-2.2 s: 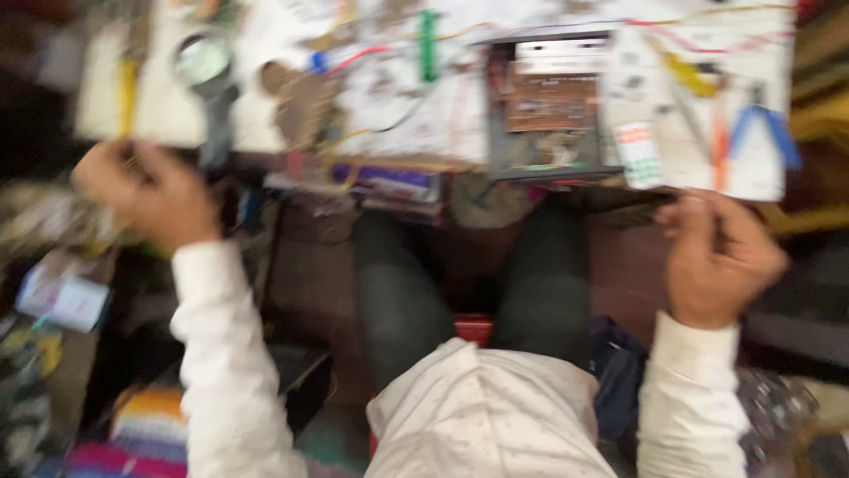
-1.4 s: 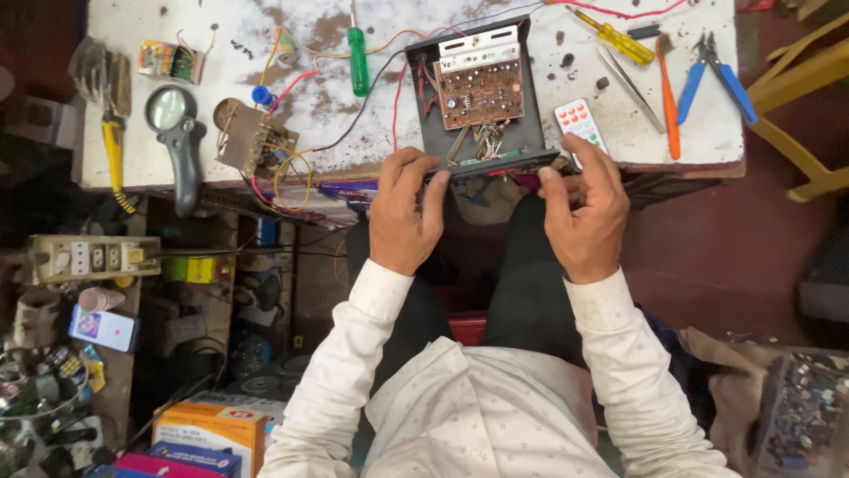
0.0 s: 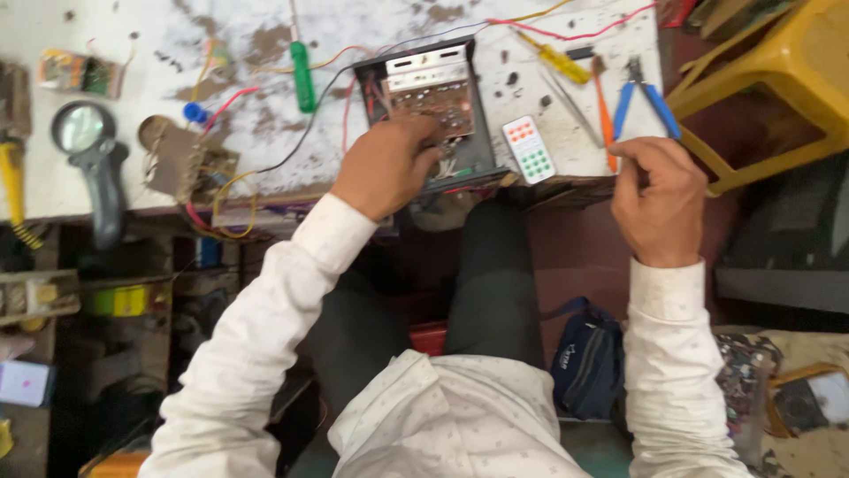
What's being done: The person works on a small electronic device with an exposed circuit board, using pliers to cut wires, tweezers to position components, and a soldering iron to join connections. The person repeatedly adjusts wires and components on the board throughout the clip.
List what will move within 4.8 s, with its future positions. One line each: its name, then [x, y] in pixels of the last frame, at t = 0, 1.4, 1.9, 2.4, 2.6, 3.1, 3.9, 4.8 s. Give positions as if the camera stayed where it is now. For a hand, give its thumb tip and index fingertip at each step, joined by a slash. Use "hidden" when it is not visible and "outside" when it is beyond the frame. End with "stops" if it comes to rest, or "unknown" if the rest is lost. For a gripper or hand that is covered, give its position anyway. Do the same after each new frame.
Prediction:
metal tweezers: [572, 108] [552, 118] [520, 121] [511, 124] [520, 120] [528, 115] [499, 193] [496, 193]
left hand: [438, 153]/[438, 136] [448, 155]/[443, 149] [450, 157]/[443, 150] [453, 156]/[445, 150] [451, 158]/[449, 143] [451, 160]/[458, 148] [454, 149]/[445, 148] [455, 147]/[447, 147]
right hand: [627, 155]/[617, 151] [536, 121]/[552, 105] [505, 126]/[520, 109] [502, 118]/[514, 112] [512, 114]/[524, 113] [514, 115]/[535, 105] [486, 183]/[505, 192] [480, 180]/[498, 193]

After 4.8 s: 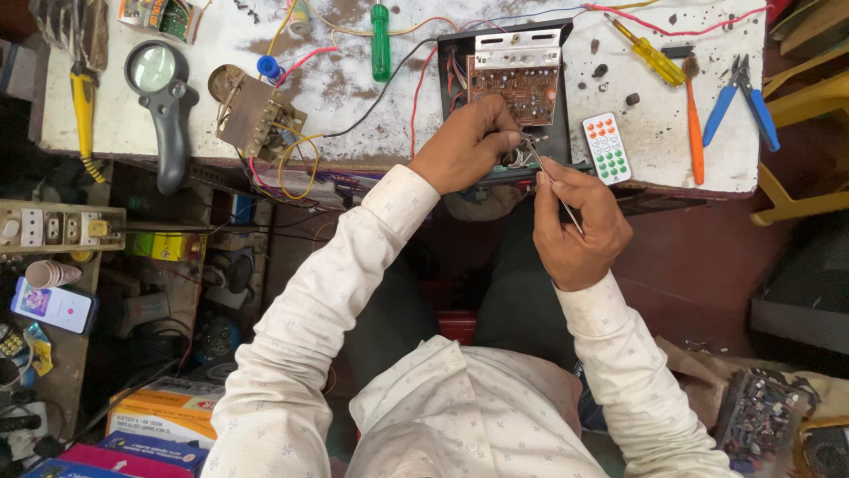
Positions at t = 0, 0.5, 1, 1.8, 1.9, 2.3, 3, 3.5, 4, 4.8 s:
metal tweezers: [557, 190] [557, 186] [551, 187] [558, 183] [580, 180] [621, 104] [647, 100] [543, 160] [545, 150] [506, 211]
small component with bundle of thin wires: [520, 149] [520, 148] [519, 147] [519, 149] [521, 147] [521, 143] [507, 115] [493, 101] [493, 101] [504, 117]
left hand: [514, 137]/[505, 136] [516, 136]/[506, 136] [514, 132]/[505, 134] [514, 134]/[506, 135] [515, 132]/[507, 131] [513, 129]/[511, 126] [496, 101]/[512, 95] [489, 83]/[503, 80] [485, 83]/[500, 78] [498, 106]/[495, 103]
right hand: [541, 175]/[559, 190] [542, 174]/[562, 189] [538, 175]/[556, 190] [547, 175]/[570, 185] [576, 171]/[605, 178] [607, 110]/[600, 120] [627, 100]/[619, 123] [523, 157]/[509, 160] [509, 143]/[512, 150] [525, 157]/[521, 164]

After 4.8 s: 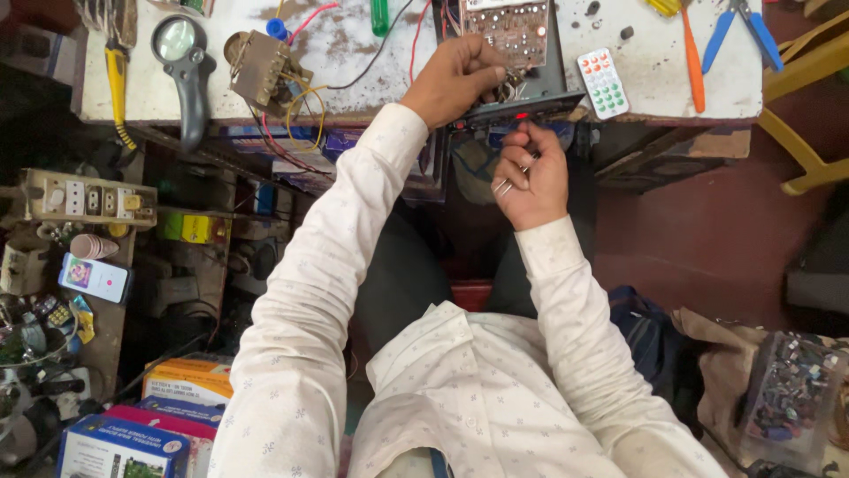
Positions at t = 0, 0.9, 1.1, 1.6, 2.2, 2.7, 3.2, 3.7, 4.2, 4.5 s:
metal tweezers: [515, 178] [569, 163] [562, 162] [678, 147] [581, 108] [568, 107] [561, 113] [561, 114] [560, 114] [620, 101]
brown circuit board with heat sink: [507, 28] [507, 28] [507, 28] [507, 28] [516, 33] stops
small component with bundle of thin wires: [508, 84] [524, 98] stops
left hand: [502, 73]/[498, 71] [518, 91]/[511, 84] [519, 94]/[516, 88] [523, 86]/[520, 86] [525, 82]/[518, 85] [526, 83]/[522, 86] [525, 81]/[521, 87] [524, 82]/[521, 86] stops
right hand: [531, 123]/[527, 129] [537, 144]/[534, 149] [548, 144]/[538, 154] [728, 105]/[690, 107] [563, 101]/[578, 97] [551, 101]/[563, 96] [546, 102]/[553, 100] unknown

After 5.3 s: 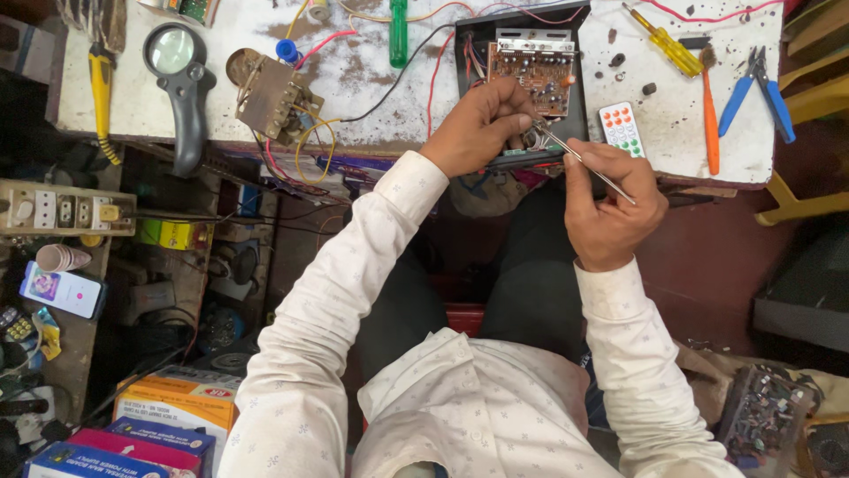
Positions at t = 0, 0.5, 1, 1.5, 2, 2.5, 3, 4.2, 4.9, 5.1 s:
metal tweezers: [585, 165] [572, 168] [577, 170] [569, 168] [697, 103] hidden hidden [678, 117] stops
yellow soldering iron: [101, 77] [101, 77] [101, 77] [101, 77] [101, 77] [101, 77] [126, 108] [723, 227] [657, 241] [654, 238]
left hand: [527, 122]/[528, 116] [528, 120]/[526, 116] [527, 122]/[527, 119] [526, 120]/[524, 117] [512, 120]/[525, 111] [204, 128]/[193, 136] [151, 135]/[130, 137] [535, 134]/[521, 124] [533, 129]/[527, 133] [534, 128]/[529, 132]
right hand: [571, 155]/[590, 158] [561, 155]/[577, 161] [563, 158]/[582, 162] [556, 156]/[572, 161] [695, 133]/[703, 117] unknown

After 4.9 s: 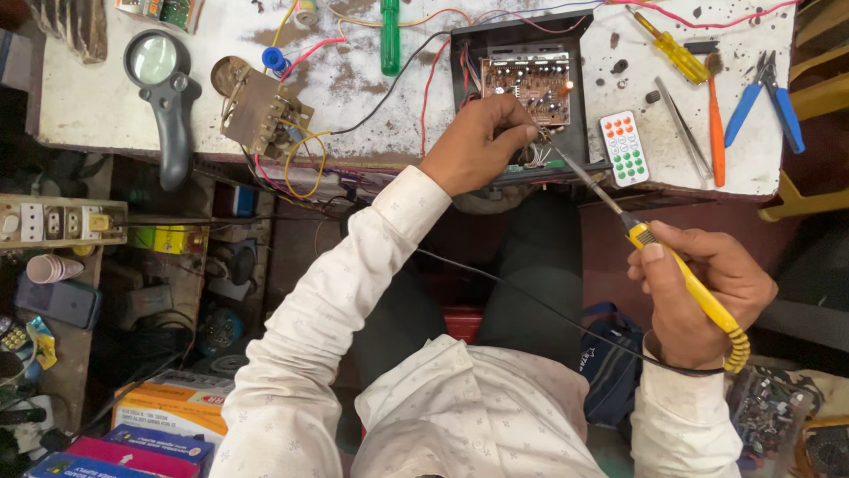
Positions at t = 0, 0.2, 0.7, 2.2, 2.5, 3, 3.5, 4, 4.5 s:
yellow soldering iron: [659, 255] [655, 252] [647, 249] [622, 108] [619, 111] [664, 245] [642, 253] stops
small component with bundle of thin wires: [540, 146] [540, 146] [543, 145] [555, 133] [555, 133] [545, 143] stops
left hand: [532, 132]/[526, 136] [533, 131]/[528, 134] [534, 130]/[528, 135] [546, 145]/[540, 133] [546, 143]/[543, 134] [541, 145]/[533, 141] [534, 145]/[533, 140] stops
right hand: [654, 244]/[657, 237] [650, 241]/[654, 233] [642, 243]/[645, 232] [578, 121]/[593, 112] [573, 119]/[586, 110] [659, 236]/[665, 219] [635, 252]/[633, 239] [633, 257]/[628, 242] [642, 255]/[641, 237]

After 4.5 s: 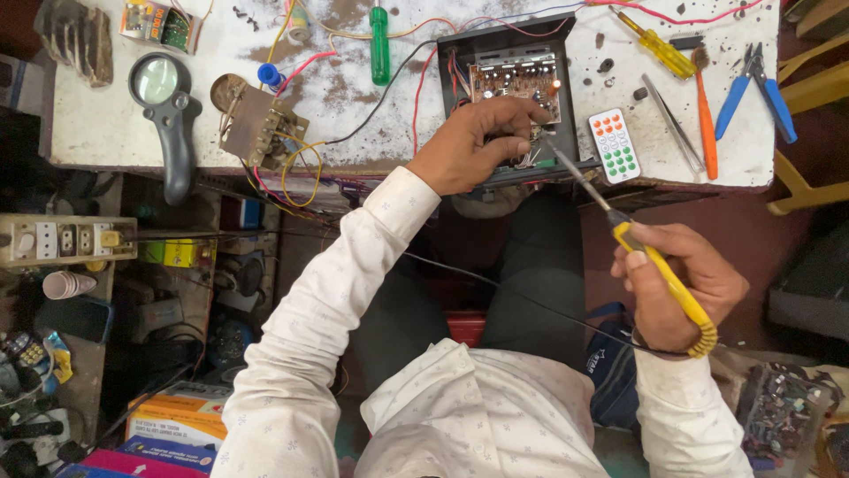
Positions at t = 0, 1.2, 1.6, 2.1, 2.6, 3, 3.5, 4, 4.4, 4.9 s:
yellow soldering iron: [639, 250] [633, 248] [629, 247] [615, 255] [630, 249] [626, 250] [662, 230] [571, 118] [603, 116] [608, 113]
left hand: [523, 147]/[525, 138] [520, 142]/[525, 136] [518, 142]/[529, 135] [516, 145]/[523, 138] [513, 139]/[518, 135] [513, 138]/[521, 133] [512, 130]/[516, 125] [510, 125]/[520, 116] [518, 122]/[525, 117] [534, 144]/[531, 125]
right hand: [640, 251]/[638, 234] [624, 249]/[621, 228] [619, 249]/[615, 230] [611, 257]/[607, 238] [623, 252]/[619, 235] [621, 253]/[613, 236] [655, 228]/[655, 207] [543, 141]/[550, 117] [575, 133]/[583, 119] [575, 130]/[586, 114]

